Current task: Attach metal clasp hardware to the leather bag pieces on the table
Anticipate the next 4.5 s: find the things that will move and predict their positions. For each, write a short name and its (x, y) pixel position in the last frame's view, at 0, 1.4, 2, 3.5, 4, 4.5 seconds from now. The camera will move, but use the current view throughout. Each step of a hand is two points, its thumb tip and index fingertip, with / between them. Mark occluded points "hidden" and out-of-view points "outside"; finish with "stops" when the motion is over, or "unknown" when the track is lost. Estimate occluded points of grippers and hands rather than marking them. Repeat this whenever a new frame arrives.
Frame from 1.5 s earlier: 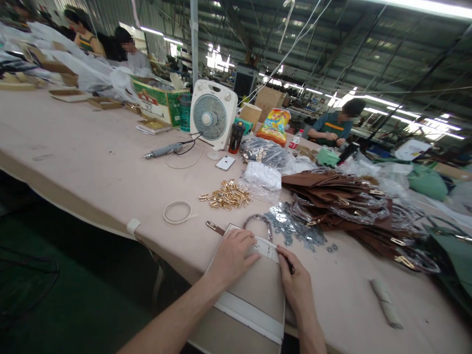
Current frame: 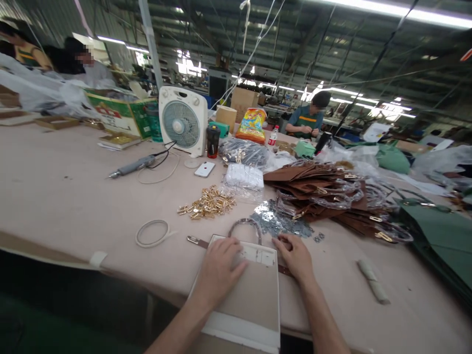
beige leather bag panel with brown handle: (240, 295) (235, 310) (235, 308) (241, 291) (244, 284) (244, 286)
square metal backing plate: (275, 239) (241, 252) stops
left hand: (244, 262)/(244, 250) (247, 266)/(241, 246) (246, 265)/(242, 246) (237, 252)/(243, 246) stops
right hand: (276, 240)/(278, 238) (241, 251)/(243, 254) (245, 253)/(243, 253) (276, 245)/(272, 239) (298, 240)/(297, 235) (295, 249)/(292, 243)

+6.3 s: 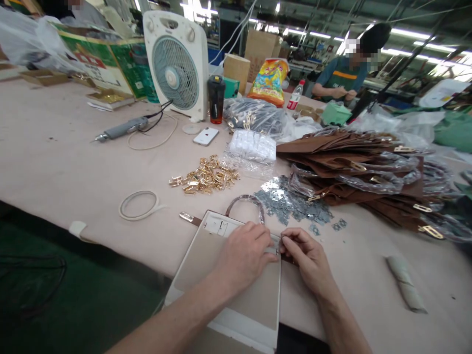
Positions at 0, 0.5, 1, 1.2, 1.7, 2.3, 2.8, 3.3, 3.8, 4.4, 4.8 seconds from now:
beige leather bag panel with brown handle: (230, 280) (231, 273) (231, 271) (232, 270) (231, 269) (231, 268) (237, 254) (236, 255) (237, 256) (231, 267) (228, 270)
narrow metal backing plate: (281, 244) (277, 243) (275, 246) stops
left hand: (280, 261)/(273, 249) (278, 252)/(271, 249) (281, 262)/(274, 241) (284, 258)/(275, 242) (284, 257)/(275, 241) (283, 255)/(275, 238) (279, 251)/(278, 236) (276, 253)/(276, 236) (276, 252)/(276, 237) (277, 258)/(277, 239) (270, 256)/(279, 240)
right hand: (286, 239)/(284, 238) (283, 239)/(280, 242) (282, 244)/(282, 249) (279, 246)/(278, 250) (278, 243)/(275, 247) (276, 242)/(275, 240) (309, 227)/(307, 224) (324, 226)/(325, 223) (324, 227)/(323, 229) (316, 224)/(316, 221) (315, 225)/(315, 225)

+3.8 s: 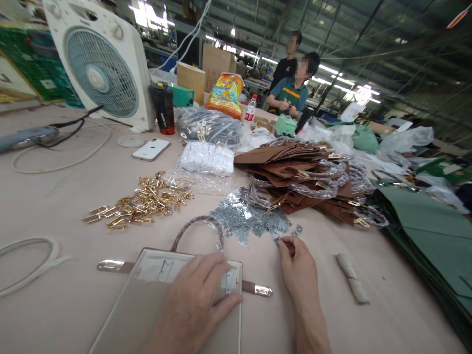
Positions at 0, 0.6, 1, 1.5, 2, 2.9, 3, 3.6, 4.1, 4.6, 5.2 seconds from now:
beige leather bag panel with brown handle: (177, 315) (167, 335) (157, 350) outside outside outside outside outside outside outside outside
narrow metal backing plate: hidden hidden (270, 240) (268, 242) (278, 245) (141, 273) (140, 277) (133, 287) (136, 287) (145, 278) (145, 278)
left hand: (231, 289)/(230, 270) (233, 297)/(230, 274) (221, 302)/(227, 280) (148, 304)/(151, 271) (141, 301)/(139, 287) (143, 311)/(140, 279) (144, 317)/(141, 276) (145, 311)/(140, 278) (144, 301)/(136, 279) (151, 292)/(150, 267) (152, 294)/(151, 269)
right hand: (280, 242)/(281, 243) (273, 241)/(274, 235) (272, 242)/(273, 240) (269, 248)/(271, 245) (279, 245)/(282, 236) (135, 269)/(150, 265) (133, 273)/(147, 271) (135, 279)/(141, 280) (141, 279)/(139, 281) (241, 307)/(230, 297) (296, 255)/(295, 247)

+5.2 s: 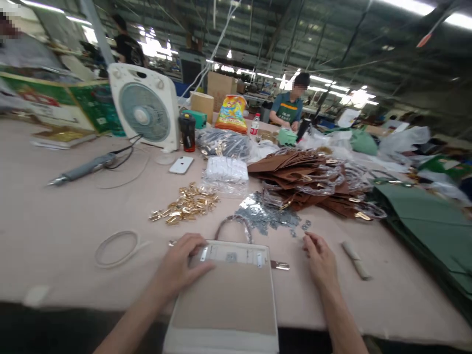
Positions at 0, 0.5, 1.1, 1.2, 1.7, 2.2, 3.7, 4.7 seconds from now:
cloth-wrapped hand tool: (356, 261) (356, 261) (337, 254) (320, 251) (264, 239) (258, 238) (262, 266) (257, 258)
left hand: (211, 262)/(207, 247) (204, 264)/(208, 250) (263, 299)/(262, 266) (263, 297)/(262, 266) (262, 287)/(261, 265) (261, 285)/(260, 265) (263, 283)/(254, 250) (264, 285)/(253, 250)

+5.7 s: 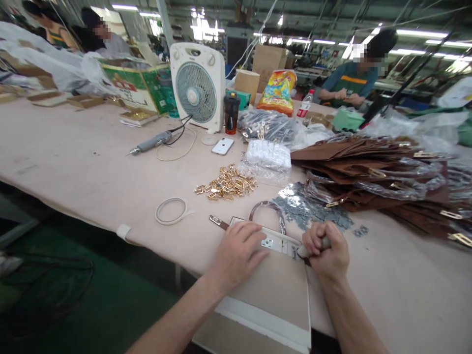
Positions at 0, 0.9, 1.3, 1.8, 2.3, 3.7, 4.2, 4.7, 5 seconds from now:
cloth-wrapped hand tool: (314, 247) (280, 224) (280, 226) (280, 232) (278, 237) stops
left hand: (267, 251)/(268, 237) (264, 245)/(268, 239) (265, 244)/(268, 239) (266, 245)/(268, 239) (264, 245)/(267, 241) (274, 261)/(272, 236) (277, 262)/(271, 232) stops
right hand: (327, 225)/(322, 237) (290, 198)/(285, 213) (288, 200)/(285, 215) (290, 211)/(286, 225) (284, 223)/(280, 235) (277, 231)/(273, 243) (290, 220)/(286, 238) (285, 220)/(282, 238) (283, 220)/(281, 238)

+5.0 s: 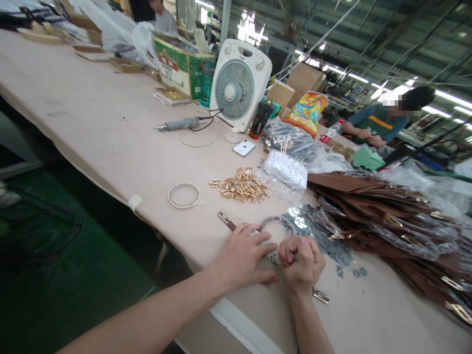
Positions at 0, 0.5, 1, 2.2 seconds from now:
cloth-wrapped hand tool: (293, 257) (296, 257) (295, 244) (289, 261)
left hand: (279, 279)/(280, 248) (280, 274)/(279, 246) (276, 263)/(280, 247) (278, 274)/(277, 249)
right hand: (304, 238)/(298, 255) (305, 242)/(298, 257) (303, 223)/(296, 238) (295, 255)/(288, 268)

